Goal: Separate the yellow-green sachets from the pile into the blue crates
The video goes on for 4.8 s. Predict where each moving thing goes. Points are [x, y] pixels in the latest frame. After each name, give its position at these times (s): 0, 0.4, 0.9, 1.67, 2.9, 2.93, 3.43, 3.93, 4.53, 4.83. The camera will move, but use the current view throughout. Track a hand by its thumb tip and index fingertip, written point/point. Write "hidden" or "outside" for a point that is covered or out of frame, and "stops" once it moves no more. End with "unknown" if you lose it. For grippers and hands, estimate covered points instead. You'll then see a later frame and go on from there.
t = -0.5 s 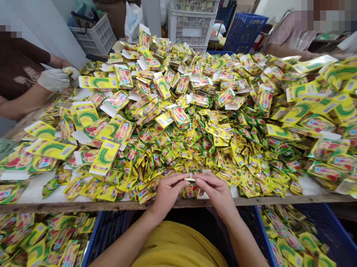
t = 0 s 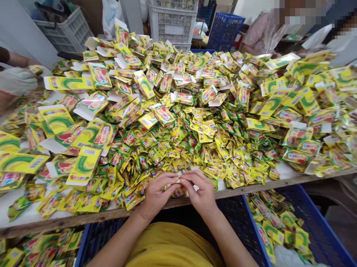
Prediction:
yellow-green carton: [177, 182] [185, 186] [182, 184] hidden hidden hidden hidden hidden hidden hidden
yellow-green carton: [84, 165] [84, 165] [84, 165] [84, 165] [132, 183] [139, 190] [152, 188] [161, 186] [168, 190] [167, 189]
yellow-green sachet: hidden hidden hidden [190, 160] [172, 200] [168, 202] [167, 192] [167, 183] hidden hidden
left hand: [179, 187]/[182, 182] [181, 193]/[186, 179] [179, 190]/[186, 182] [97, 243]/[101, 241] [127, 191]/[129, 184] [137, 194]/[138, 187] unknown
right hand: [185, 181]/[181, 178] [190, 190]/[186, 184] [189, 188]/[185, 185] [188, 164]/[191, 163] [172, 202]/[172, 195] [170, 205]/[168, 197] unknown

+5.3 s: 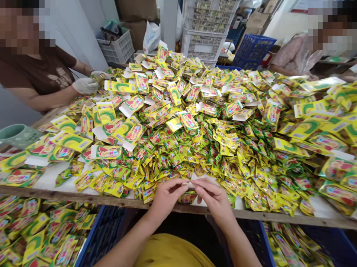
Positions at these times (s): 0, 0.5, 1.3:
yellow-green carton: [189, 188] [188, 190] [189, 196]
left hand: [188, 189]/[190, 183] [189, 189]/[192, 185] [187, 199]/[192, 194]
right hand: [195, 189]/[190, 184] [194, 187]/[193, 186] [197, 197]/[193, 194]

